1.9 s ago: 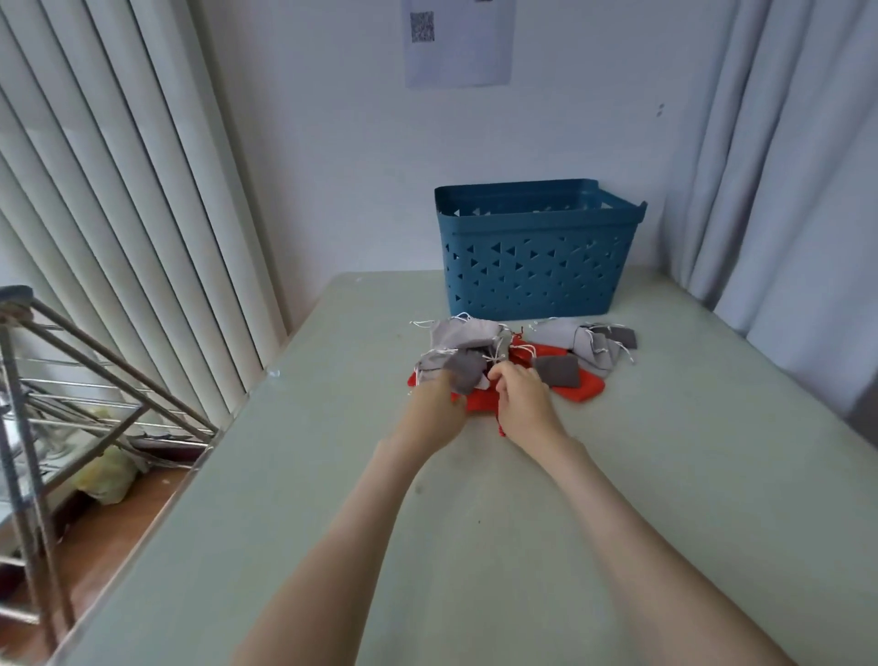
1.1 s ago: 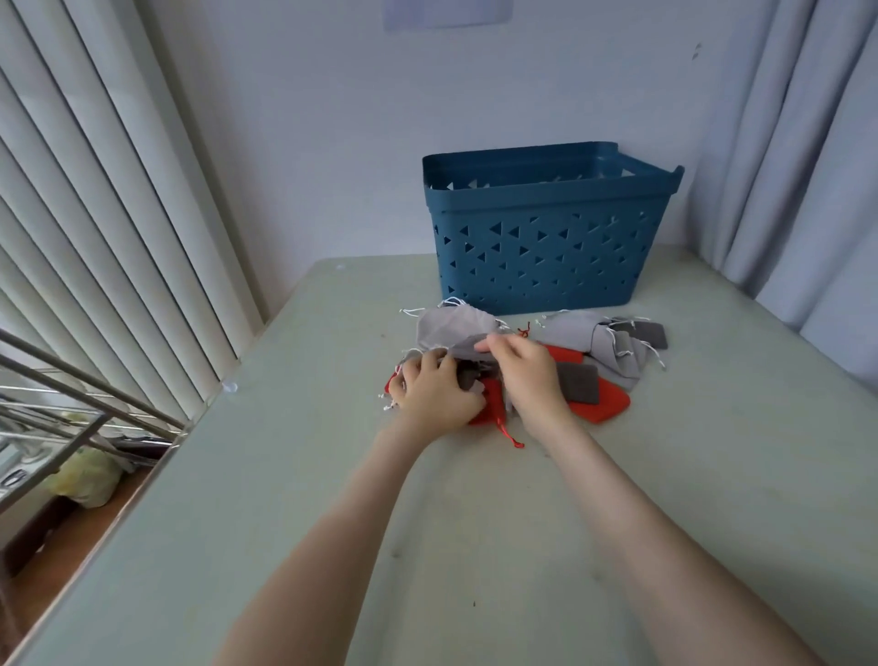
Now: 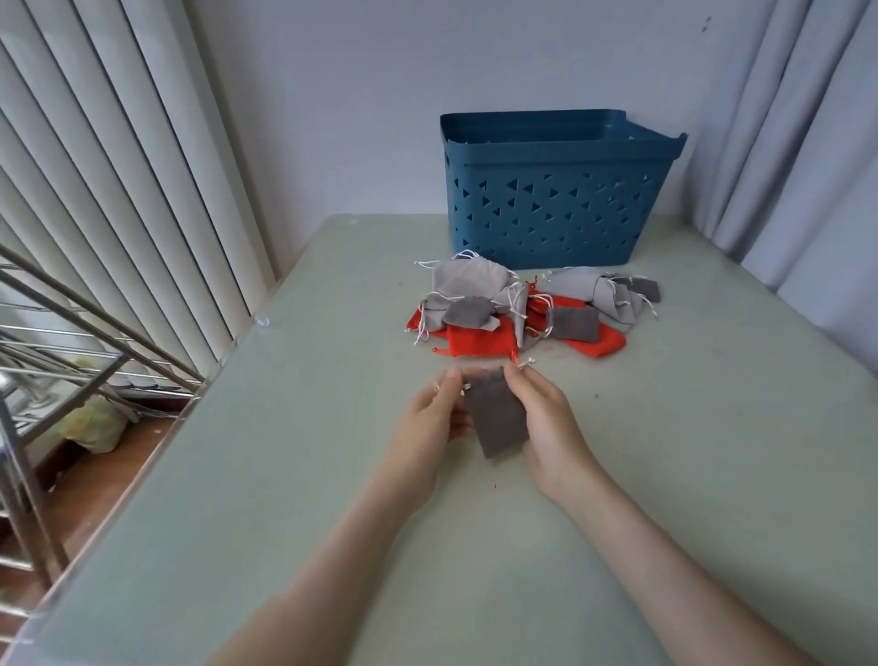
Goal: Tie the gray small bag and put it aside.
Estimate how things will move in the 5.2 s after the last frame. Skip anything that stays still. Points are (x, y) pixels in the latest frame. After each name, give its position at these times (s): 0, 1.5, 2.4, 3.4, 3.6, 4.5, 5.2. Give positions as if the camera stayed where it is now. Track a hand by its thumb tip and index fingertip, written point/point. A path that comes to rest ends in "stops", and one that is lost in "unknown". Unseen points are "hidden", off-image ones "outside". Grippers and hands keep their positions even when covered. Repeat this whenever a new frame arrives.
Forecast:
small dark gray drawstring bag: (495, 412) (498, 443) (510, 470) (478, 455) (489, 470) (484, 460) (517, 428)
left hand: (456, 369)/(490, 377) (461, 372)/(471, 385) (480, 392)/(498, 414) (474, 391)/(476, 412) (480, 402)/(483, 411) (471, 397)/(464, 404) (458, 392)/(461, 409)
right hand: (502, 367)/(479, 380) (517, 363)/(507, 369) (491, 370)/(482, 392) (475, 417)/(463, 416) (479, 413)/(478, 421) (480, 396)/(472, 411) (527, 373)/(530, 368)

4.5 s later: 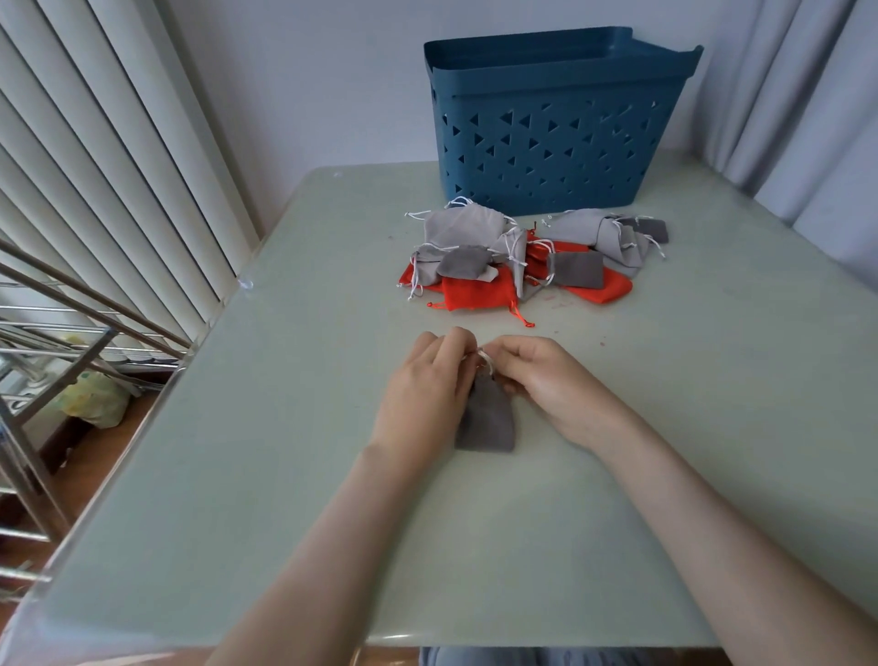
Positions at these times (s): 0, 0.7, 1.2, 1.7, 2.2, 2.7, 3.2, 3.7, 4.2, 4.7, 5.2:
small dark gray drawstring bag: (486, 415) (519, 381) (463, 403) (486, 399) (485, 412) (506, 416) (468, 392) (475, 412) (476, 411) (499, 416) (497, 407)
left hand: (469, 351)/(462, 359) (456, 347)/(459, 364) (463, 336)/(461, 348) (468, 342)/(465, 373) (467, 343)/(467, 378) (494, 365)/(480, 387) (470, 341)/(490, 346) (480, 349)/(502, 352) (467, 352)/(468, 347) (480, 361)/(488, 363) (472, 351)/(483, 351)
right hand: (479, 350)/(471, 366) (528, 322)/(531, 317) (462, 366)/(465, 365) (475, 345)/(478, 347) (471, 352)/(471, 312) (482, 353)/(484, 356) (484, 356)/(474, 359) (494, 342)/(521, 376) (489, 356)/(483, 356) (479, 346)/(481, 346) (484, 342)/(480, 342)

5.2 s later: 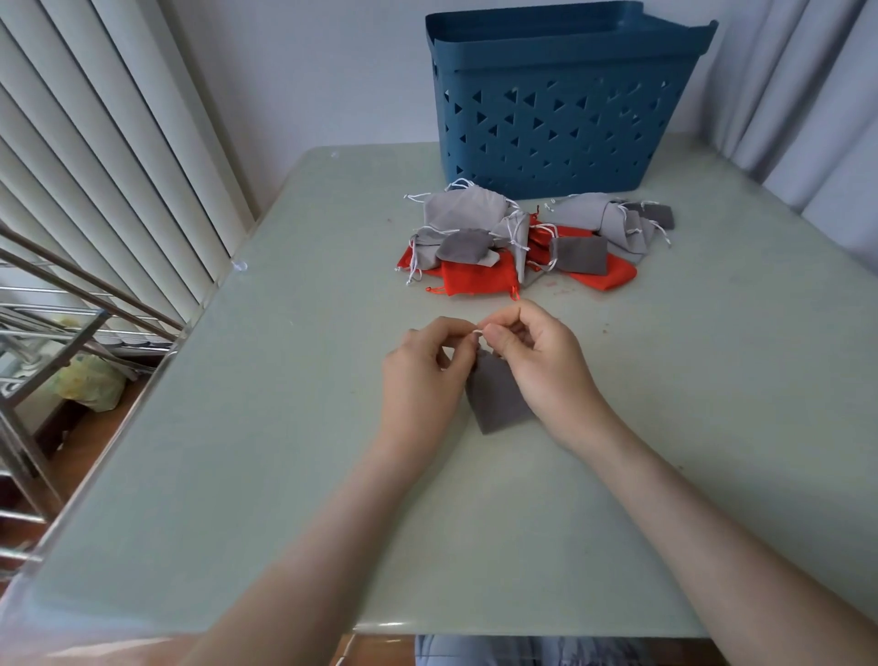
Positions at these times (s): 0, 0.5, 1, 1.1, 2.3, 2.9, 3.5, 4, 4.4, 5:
small dark gray drawstring bag: (497, 394) (489, 395) (490, 402) (489, 404) (484, 403) (497, 387) (493, 400) (499, 407) (516, 402) (500, 397)
left hand: (471, 337)/(483, 336) (478, 344)/(493, 338) (484, 346)/(493, 346) (483, 347)/(490, 348) (466, 345)/(474, 347) (469, 334)/(483, 339) (482, 334)/(495, 336) (476, 353)/(482, 358) (481, 356)/(480, 361) (466, 357)/(468, 352)
right hand: (484, 328)/(480, 328) (484, 348)/(482, 345) (488, 332)/(484, 340) (486, 337)/(481, 343) (466, 351)/(467, 357) (477, 341)/(468, 355) (492, 347)/(479, 357) (483, 355)/(483, 360) (484, 348)/(484, 351) (483, 340)/(482, 352)

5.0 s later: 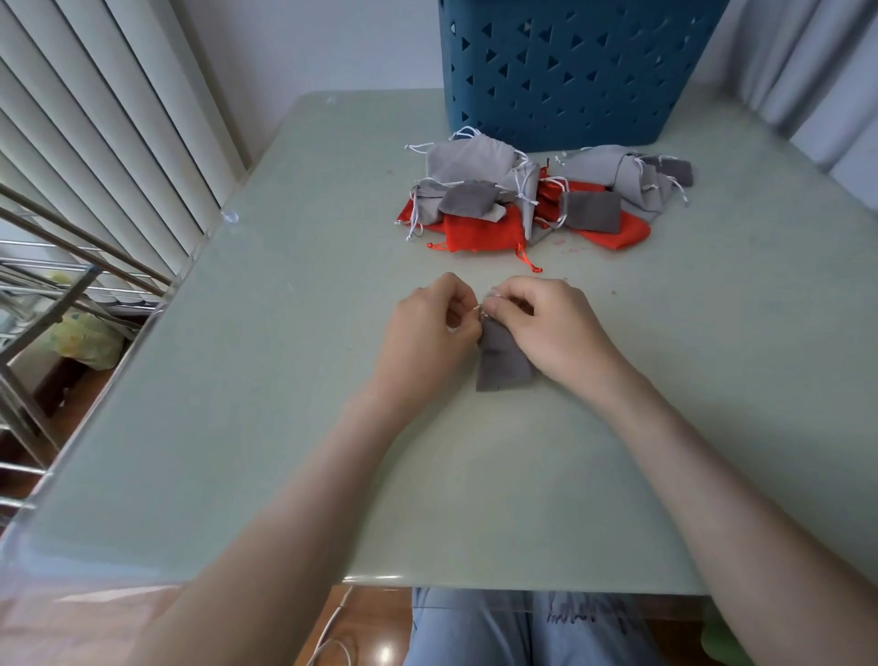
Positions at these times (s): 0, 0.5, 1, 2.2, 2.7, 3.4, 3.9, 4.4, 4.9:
small dark gray drawstring bag: (502, 357) (509, 341) (499, 345) (483, 330) (486, 332) (489, 341) (483, 341) (488, 347) (491, 338)
left hand: (468, 315)/(471, 310) (481, 304)/(479, 306) (475, 304)/(473, 308) (460, 275)/(457, 276) (454, 284)/(452, 296) (473, 296)/(477, 297) (464, 290)/(457, 301) (471, 296)/(468, 306) (460, 293)/(462, 306)
right hand: (486, 298)/(485, 311) (495, 294)/(484, 294) (495, 298)/(485, 303) (486, 286)/(483, 290) (485, 291)/(481, 291) (497, 295)/(492, 295) (490, 293)/(490, 293) (493, 294)/(487, 293) (495, 298)/(494, 297)

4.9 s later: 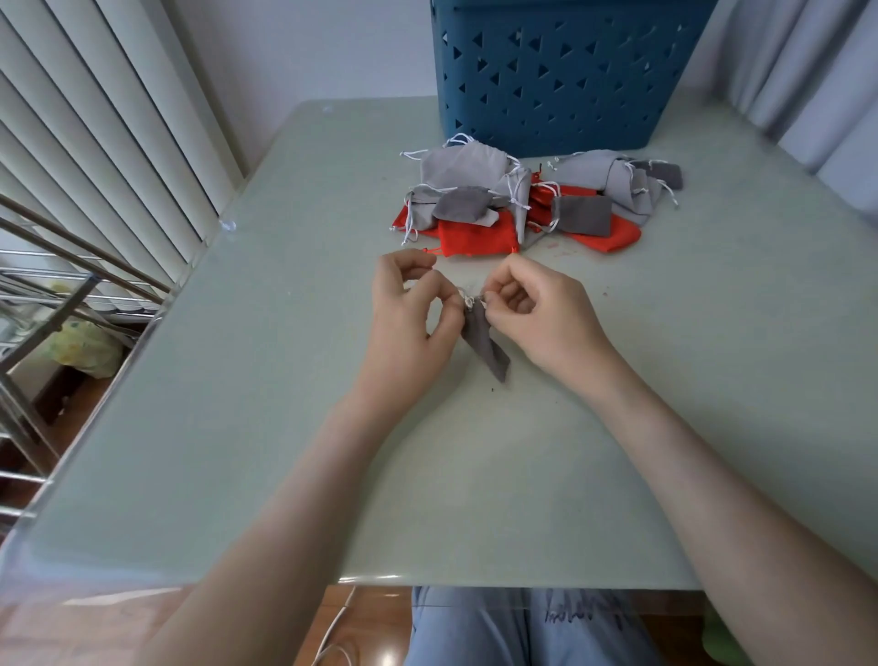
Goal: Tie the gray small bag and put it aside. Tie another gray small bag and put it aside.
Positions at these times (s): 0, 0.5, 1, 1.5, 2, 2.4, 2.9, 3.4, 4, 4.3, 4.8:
small dark gray drawstring bag: (484, 341) (440, 329) (360, 322) (350, 337) stops
small dark gray drawstring bag: (462, 205) (462, 205) (462, 205) (462, 205) (475, 197) (506, 318) (493, 324) (511, 317) (510, 305) (495, 277) (502, 282)
left hand: (453, 296)/(455, 310) (435, 279)/(423, 304) (344, 302)/(334, 336) (323, 275)/(321, 266) (422, 232)/(456, 290) (487, 271)/(504, 283) (486, 262)/(512, 271) (467, 273)/(497, 279) (454, 260)/(481, 268) (444, 279)/(443, 290) (442, 254)/(462, 260)
right hand: (488, 301)/(486, 301) (446, 307)/(440, 268) (386, 303)/(363, 282) (478, 234)/(476, 176) (503, 192)/(494, 187) (525, 288)/(527, 256) (526, 284)/(508, 285) (540, 276)/(535, 258) (554, 255)/(548, 254) (551, 268)/(548, 272) (568, 242)/(559, 245)

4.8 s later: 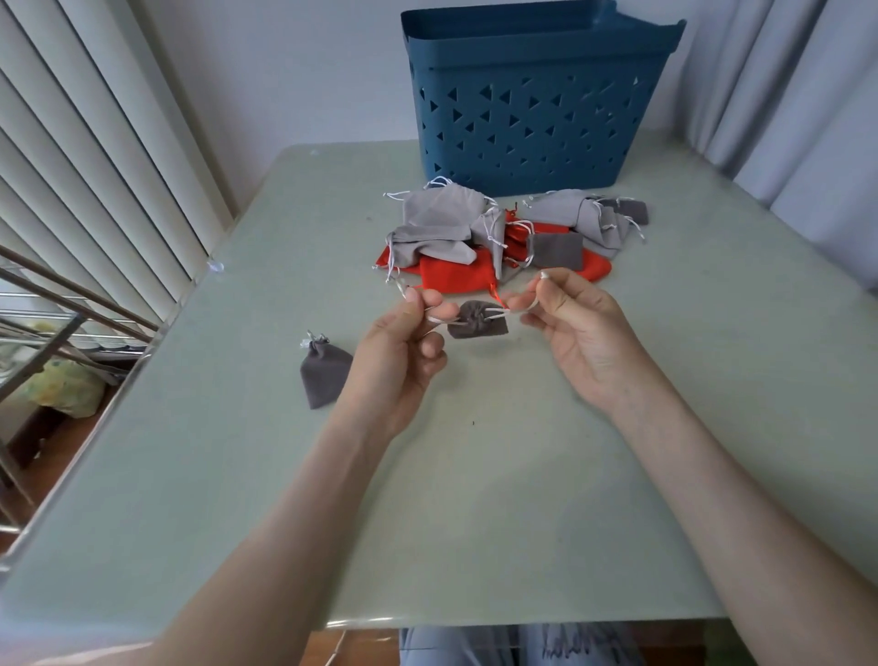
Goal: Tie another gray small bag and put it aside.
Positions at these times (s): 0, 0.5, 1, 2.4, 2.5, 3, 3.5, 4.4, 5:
small dark gray drawstring bag: (477, 320) (498, 401) (513, 419) (497, 399) (497, 396) (499, 395) (491, 395) (493, 351) (468, 359)
left hand: (421, 293)/(440, 300) (461, 322)/(489, 352) (501, 347)/(513, 375) (469, 323)/(474, 345) (472, 324)/(479, 344) (466, 341)/(462, 340) (468, 330)/(463, 338) (455, 319)/(448, 329) (434, 313)/(436, 320)
right hand: (537, 282)/(529, 285) (492, 318)/(489, 320) (476, 329)/(474, 331) (473, 351)/(469, 353) (478, 345)/(471, 350) (476, 347)/(479, 354) (479, 331)/(469, 348) (508, 299)/(507, 305) (493, 318)/(490, 307)

